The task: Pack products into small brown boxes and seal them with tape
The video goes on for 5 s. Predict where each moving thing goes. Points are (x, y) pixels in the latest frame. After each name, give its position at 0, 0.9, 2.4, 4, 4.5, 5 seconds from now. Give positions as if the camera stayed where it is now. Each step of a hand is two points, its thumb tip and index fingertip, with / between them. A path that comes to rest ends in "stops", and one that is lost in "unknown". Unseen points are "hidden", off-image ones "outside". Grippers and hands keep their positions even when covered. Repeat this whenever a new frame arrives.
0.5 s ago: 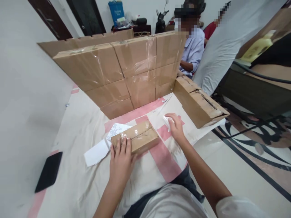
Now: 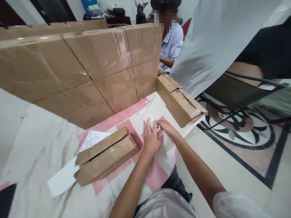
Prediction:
strip of clear tape: hidden hidden (173, 143) (176, 142) (176, 148) hidden
left hand: (161, 135)/(156, 123) (159, 130)/(150, 118) (160, 132)/(150, 117) unknown

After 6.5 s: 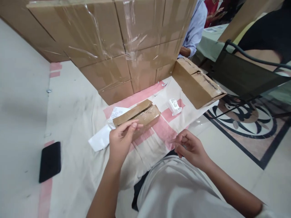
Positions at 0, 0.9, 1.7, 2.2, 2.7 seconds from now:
strip of clear tape: (159, 134) (138, 117) (139, 117) hidden hidden
left hand: (136, 123)/(138, 121) (133, 104)/(132, 102) (135, 109)/(132, 110) (144, 127)/(142, 114) (110, 140)/(101, 134)
right hand: (175, 144)/(180, 143) (147, 127)/(149, 129) (146, 127)/(152, 130) unknown

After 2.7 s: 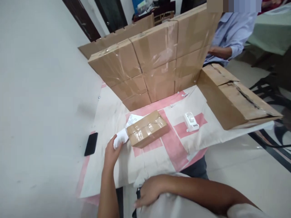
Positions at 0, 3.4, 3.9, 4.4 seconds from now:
white sticker sheet: (134, 120) hidden hidden (173, 191)

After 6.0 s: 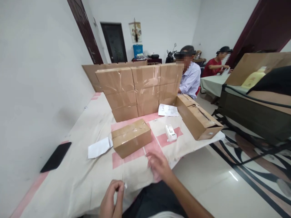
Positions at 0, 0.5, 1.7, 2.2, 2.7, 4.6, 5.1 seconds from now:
small brown cardboard box: (131, 137) (131, 137) (136, 141) (174, 160) (215, 136) (187, 105) (187, 105)
long worn brown cardboard box: hidden hidden hidden hidden hidden (113, 98) (87, 127)
blue and white snack bag: hidden hidden hidden hidden hidden (103, 100) (103, 142)
left hand: (124, 187)/(125, 190) (146, 174)/(147, 180) (125, 140)/(128, 133) unknown
right hand: (151, 160)/(148, 152) (148, 176)/(150, 178) (156, 141)/(154, 132) (187, 181)/(191, 157) (210, 147)/(239, 147) (106, 102)/(109, 101) (98, 137)/(98, 136)

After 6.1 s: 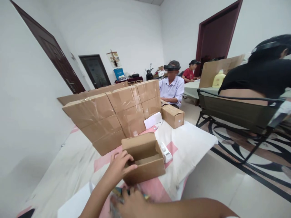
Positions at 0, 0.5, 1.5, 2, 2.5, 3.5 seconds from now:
long worn brown cardboard box: (143, 159) (141, 160) (137, 161) stops
blue and white snack bag: (125, 200) (151, 152) (132, 168) (138, 162) (138, 161) hidden
right hand: (119, 210)/(117, 195) (152, 156)/(152, 127) (135, 171)/(132, 174) (149, 164)/(152, 158) (147, 149)/(143, 142) (150, 144)/(146, 147)

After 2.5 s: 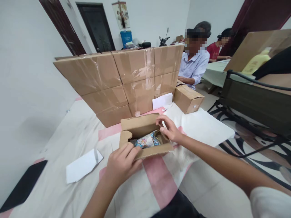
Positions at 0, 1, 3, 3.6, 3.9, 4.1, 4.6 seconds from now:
long worn brown cardboard box: (145, 137) (143, 137) (130, 131) (124, 134) stops
strip of clear tape: hidden hidden hidden hidden hidden (186, 146) (193, 155)
left hand: (140, 154)/(139, 150) (137, 136)/(138, 131) (136, 137)/(134, 129) (177, 141)/(173, 123) (176, 138)/(169, 121) (175, 137)/(168, 121) (176, 139)/(169, 122)
right hand: (159, 130)/(153, 122) (161, 126)/(155, 128) (182, 134)/(178, 136) (179, 131)/(176, 134) (176, 127)/(176, 131) (197, 151)/(202, 162) (212, 177)/(224, 197)

